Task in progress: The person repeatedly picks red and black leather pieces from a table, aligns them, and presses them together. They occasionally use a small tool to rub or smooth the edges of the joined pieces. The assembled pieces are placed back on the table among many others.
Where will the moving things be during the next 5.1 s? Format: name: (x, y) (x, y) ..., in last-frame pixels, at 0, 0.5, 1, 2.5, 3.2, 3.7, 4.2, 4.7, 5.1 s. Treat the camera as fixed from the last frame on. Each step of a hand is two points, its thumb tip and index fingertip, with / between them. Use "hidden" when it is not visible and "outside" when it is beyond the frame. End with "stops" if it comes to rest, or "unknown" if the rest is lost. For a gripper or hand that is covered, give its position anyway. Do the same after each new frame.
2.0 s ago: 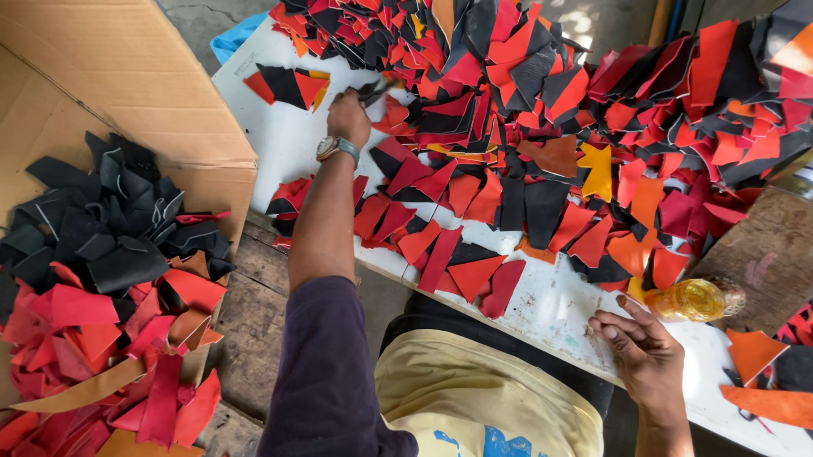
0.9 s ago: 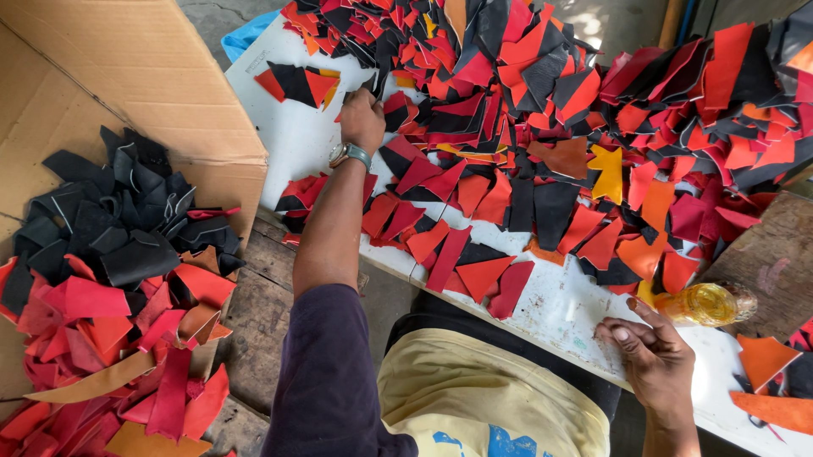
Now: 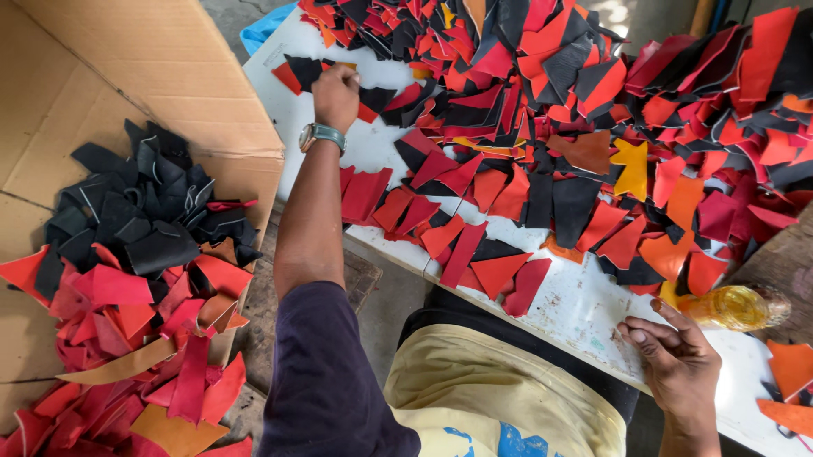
stack of black and red leather pieces: (372, 102) (377, 91) (373, 88) (396, 57) (591, 306) (612, 313) (620, 314) (628, 319) (628, 320)
left hand: (361, 71)/(358, 71) (382, 102)/(374, 87) (383, 115)/(370, 88) (391, 64)/(387, 60) (591, 289)/(592, 277) (608, 303)/(585, 291) (612, 297)/(589, 302) (618, 305)/(585, 306) (620, 306)/(591, 308)
right hand: (642, 334)/(653, 307) (647, 322)/(655, 295) (648, 318)/(656, 291) (648, 319)/(656, 294) (602, 311)/(636, 255) (661, 351)/(704, 299) (651, 324)/(704, 300) (665, 330)/(721, 315) (660, 330)/(719, 309)

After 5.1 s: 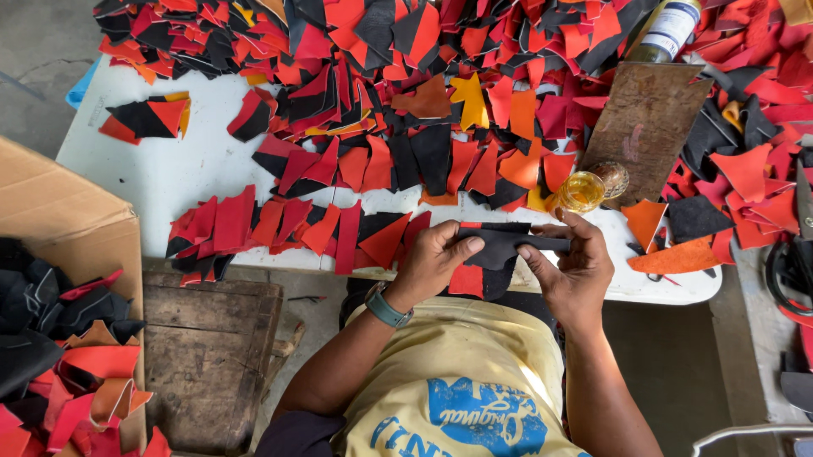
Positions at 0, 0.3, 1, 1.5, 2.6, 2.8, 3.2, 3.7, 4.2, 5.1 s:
stack of black and red leather pieces: (493, 254) (498, 262) (502, 257) (493, 250) (485, 253) (493, 258) (499, 255) (485, 273) (496, 294) (498, 296)
left hand: (480, 244)/(462, 256) (484, 256)/(473, 259) (486, 259)/(477, 236) (469, 250)/(470, 240) (470, 237)/(475, 231) (478, 236)/(488, 230) (488, 232)/(498, 228) (479, 246)/(485, 245) (493, 271)/(504, 264) (495, 280)/(501, 266)
right hand: (521, 252)/(557, 213) (516, 257)/(546, 212) (517, 256)/(555, 213) (573, 233)/(589, 189) (586, 245)/(594, 202) (589, 244)/(594, 209) (597, 262)/(604, 230) (585, 244)/(595, 203) (549, 310)/(529, 261) (540, 319)/(529, 259)

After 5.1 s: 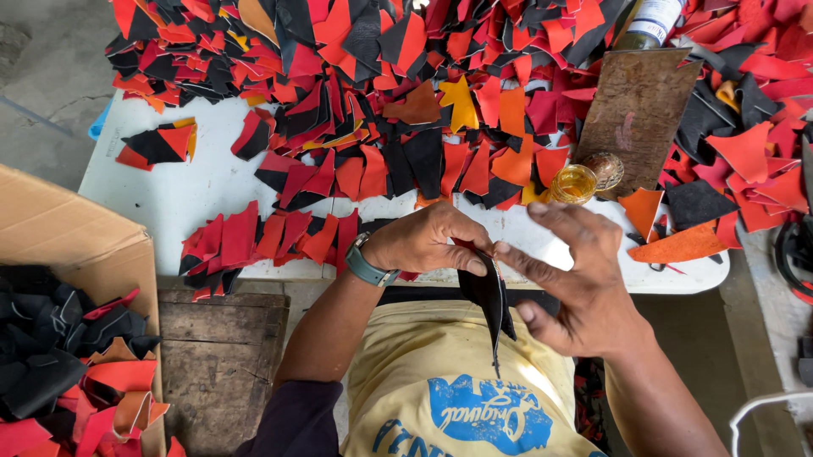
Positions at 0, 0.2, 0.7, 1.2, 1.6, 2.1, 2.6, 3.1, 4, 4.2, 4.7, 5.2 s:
stack of black and red leather pieces: (486, 291) (484, 286) (477, 269) (500, 260) (498, 246) (498, 238) (501, 250) (492, 239) (495, 249) (495, 250) (494, 247) (488, 248)
left hand: (482, 275)/(488, 261) (479, 270)/(482, 258) (468, 254)/(470, 242) (482, 259)/(479, 249) (487, 260)/(479, 255) (479, 256)/(473, 255) (486, 262)/(469, 261) (481, 253)/(463, 253) (481, 261)/(464, 266) (479, 260)/(466, 267) (474, 256)/(464, 267) (475, 256)/(455, 273)
right hand: (521, 309)/(507, 252) (522, 323)/(512, 279) (510, 333)/(513, 281) (546, 276)/(563, 230) (529, 260)/(563, 213) (504, 300)/(502, 265) (541, 264)/(587, 217) (583, 214)/(590, 188) (541, 292)/(535, 231) (535, 284)/(529, 227) (530, 325)/(512, 265) (541, 272)/(560, 217)

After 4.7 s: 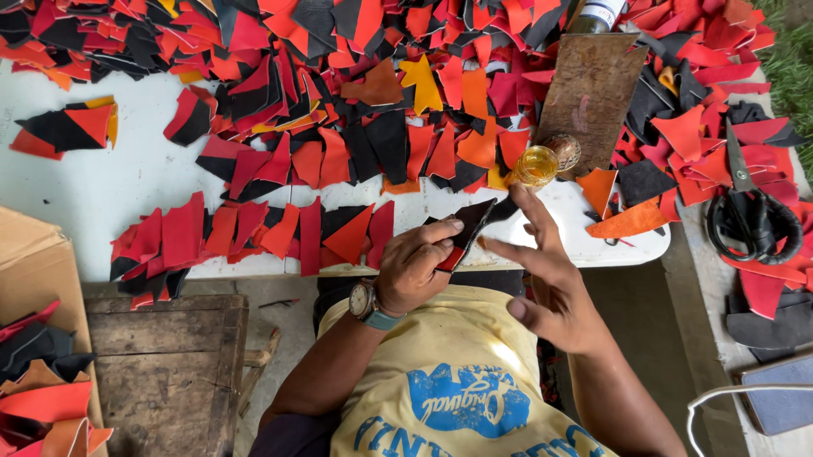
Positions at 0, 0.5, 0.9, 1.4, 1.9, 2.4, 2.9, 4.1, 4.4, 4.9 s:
stack of black and red leather pieces: (469, 228) (463, 229) (443, 220) (450, 218) (459, 226) (459, 226) (462, 225) (468, 228) (468, 229) (464, 235)
left hand: (449, 239)/(440, 250) (450, 239)/(431, 257) (436, 235)/(414, 242) (442, 230)/(423, 236) (450, 235)/(430, 244) (449, 237)/(428, 248) (453, 240)/(434, 248) (452, 244)/(433, 255) stops
right hand: (512, 305)/(490, 245) (516, 251)/(534, 195) (521, 203)/(531, 174) (550, 219)/(559, 184) (512, 259)/(527, 200) (528, 248)/(543, 198) (476, 268)/(487, 215) (512, 258)/(527, 214) (494, 272)/(509, 219) (494, 262)/(491, 211)

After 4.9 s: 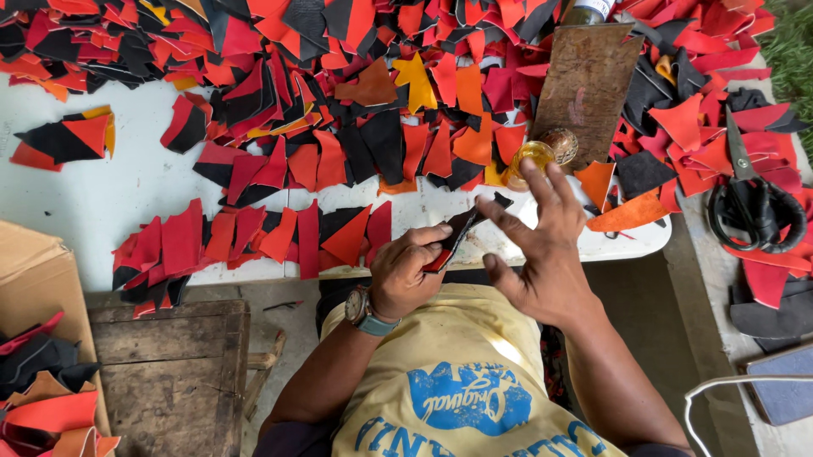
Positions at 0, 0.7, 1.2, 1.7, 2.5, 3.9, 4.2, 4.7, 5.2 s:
stack of black and red leather pieces: (457, 231) (463, 246) (469, 268) (459, 264) (448, 281) (461, 228) (463, 226) (452, 263) (445, 241)
left hand: (446, 245)/(429, 256) (448, 243)/(447, 231) (449, 254)/(446, 243) (451, 242)/(454, 226) (458, 245)/(467, 241) (439, 201)/(427, 189) (440, 211)/(422, 199) (447, 246)/(446, 230) (430, 233)/(418, 220)
right hand: (487, 257)/(483, 206) (590, 288)/(549, 233) (538, 303)/(515, 255) (632, 297)/(571, 241) (498, 289)/(487, 229) (479, 320)/(542, 207) (486, 247)/(547, 193) (510, 325)/(481, 237) (525, 286)/(532, 245)

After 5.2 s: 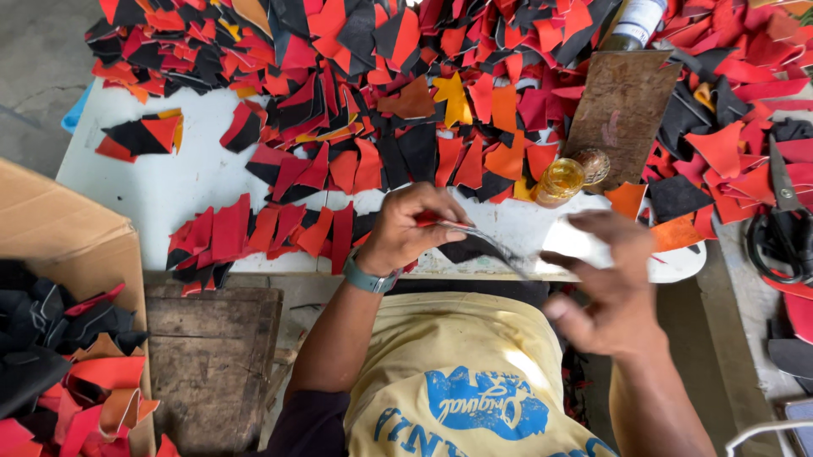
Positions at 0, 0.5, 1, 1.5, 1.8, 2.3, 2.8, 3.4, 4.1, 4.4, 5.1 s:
stack of black and red leather pieces: (475, 245) (484, 229) (402, 200) (182, 156) (167, 166) (247, 153) (320, 229) (363, 261) (360, 193) (354, 145) (295, 145)
left hand: (461, 236)/(450, 222) (456, 236)/(444, 237) (387, 197)/(375, 186) (167, 150)/(145, 138) (149, 161)/(125, 148) (227, 144)/(204, 122) (303, 222)/(296, 207) (353, 253)/(351, 236) (348, 178)/(342, 170) (339, 132)/(333, 120) (282, 136)/(279, 120)
right hand: (551, 290)/(561, 254) (504, 287)/(525, 229) (563, 254)/(580, 214) (550, 227)/(563, 199) (551, 227)/(572, 199) (538, 232)/(570, 198) (553, 223)/(564, 203) (559, 222)/(560, 200) (544, 220)/(548, 203) (547, 213)/(550, 189) (515, 223)/(528, 192)

